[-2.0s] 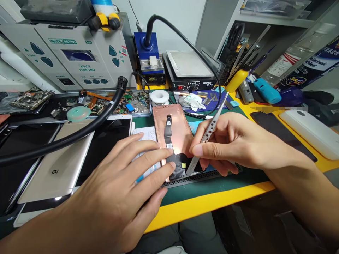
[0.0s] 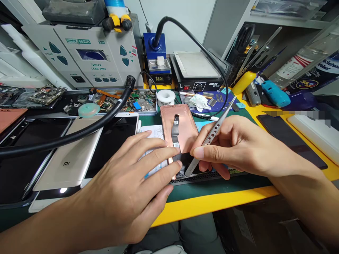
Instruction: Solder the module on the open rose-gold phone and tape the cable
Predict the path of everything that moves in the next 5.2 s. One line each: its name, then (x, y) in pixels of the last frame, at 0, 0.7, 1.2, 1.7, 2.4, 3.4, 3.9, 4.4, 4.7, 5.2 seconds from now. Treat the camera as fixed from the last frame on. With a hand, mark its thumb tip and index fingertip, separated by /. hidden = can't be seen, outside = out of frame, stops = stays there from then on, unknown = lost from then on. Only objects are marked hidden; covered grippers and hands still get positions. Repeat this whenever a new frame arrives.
right hand: (187, 163)/(202, 170) (190, 161)/(206, 169) (185, 160)/(205, 173) (184, 167)/(221, 179) (181, 164)/(228, 178) (179, 164)/(209, 179) (174, 161)/(216, 179) (171, 165)/(208, 182) (175, 164)/(201, 179) (178, 169)/(207, 180)

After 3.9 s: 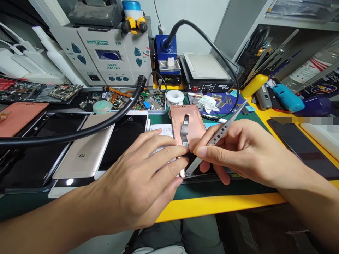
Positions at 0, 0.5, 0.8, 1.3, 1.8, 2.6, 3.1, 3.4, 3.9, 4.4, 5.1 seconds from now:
metal tweezers with perforated handle: (217, 138) (216, 139) (218, 140) (218, 140) (220, 138) (223, 137) (222, 138) (224, 136) (222, 140) (230, 138) (246, 135)
right hand: (186, 160)/(226, 179) (183, 163)/(219, 181) (187, 162)/(211, 179) (189, 167)/(217, 180) (191, 161)/(206, 172) (195, 169)/(225, 175) (193, 171)/(212, 174) (197, 167)/(216, 172) (195, 168)/(228, 180) (202, 166)/(219, 171) (219, 158)/(235, 173)

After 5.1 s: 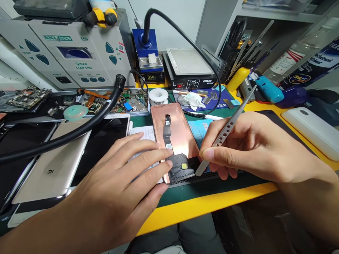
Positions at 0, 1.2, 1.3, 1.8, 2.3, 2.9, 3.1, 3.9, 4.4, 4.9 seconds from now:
metal tweezers with perforated handle: (226, 132) (228, 130) (227, 130) (225, 132) (222, 134) (215, 137) (213, 138) (218, 125) (220, 127) (222, 133)
left hand: (157, 179)/(170, 172) (165, 194)/(174, 175) (161, 186)/(173, 172) (157, 178)/(170, 170) stops
right hand: (201, 158)/(217, 174) (203, 156)/(220, 169) (201, 159)/(217, 169) (198, 169)/(209, 168) (194, 170)/(200, 168) (184, 175)/(197, 179) (179, 178)/(195, 177) (189, 146)/(200, 155) (194, 152)/(205, 160) (191, 169)/(205, 168)

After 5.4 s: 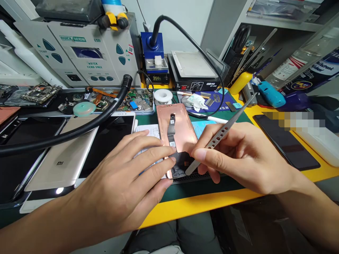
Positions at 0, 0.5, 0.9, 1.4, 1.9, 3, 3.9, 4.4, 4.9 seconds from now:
metal tweezers with perforated handle: (220, 136) (219, 132) (219, 137) (223, 135) (231, 131) (239, 121) (233, 132) (232, 133) (226, 136)
right hand: (187, 168)/(203, 170) (184, 164)/(207, 169) (182, 172)/(199, 168) (189, 169)/(208, 173) (194, 165)/(212, 167) (206, 149)/(225, 152) (202, 156)/(216, 166) (199, 161)/(216, 166) (192, 163)/(212, 171)

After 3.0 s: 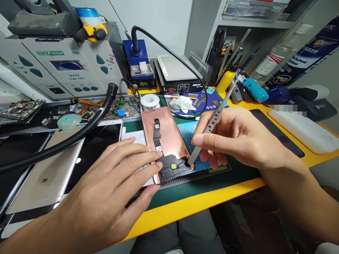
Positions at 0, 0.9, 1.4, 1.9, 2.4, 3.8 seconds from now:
metal tweezers with perforated handle: (213, 122) (210, 132) (209, 134) (203, 137) (216, 130) (219, 121)
rose-gold phone panel with flex cable: (166, 144) (166, 144) (165, 145) (165, 145) (164, 145) (143, 153)
left hand: (150, 179)/(161, 170) (149, 180)/(160, 172) (150, 180)/(160, 170) (149, 180)/(160, 170) (149, 181)/(160, 170) (174, 169)/(178, 154)
right hand: (185, 152)/(203, 153) (184, 159)/(197, 167) (181, 164)/(196, 168) (173, 168)/(193, 173) (182, 159)/(196, 163) (203, 123)/(196, 118)

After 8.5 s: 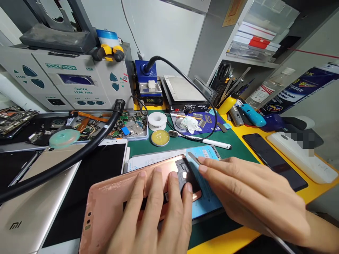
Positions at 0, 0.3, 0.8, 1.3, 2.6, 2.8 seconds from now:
metal tweezers with perforated handle: (246, 210) (255, 147) (240, 206) (256, 186) (218, 140) (220, 139)
left hand: (186, 212)/(187, 187) (187, 210)/(188, 186) (186, 213)/(187, 186) (184, 218)/(188, 186) (182, 214)/(188, 188) (177, 219)/(188, 189)
right hand: (213, 178)/(198, 170) (209, 150)/(208, 146) (205, 179)/(192, 177) (208, 167)/(200, 165) (194, 153)/(199, 153) (194, 153)/(201, 152)

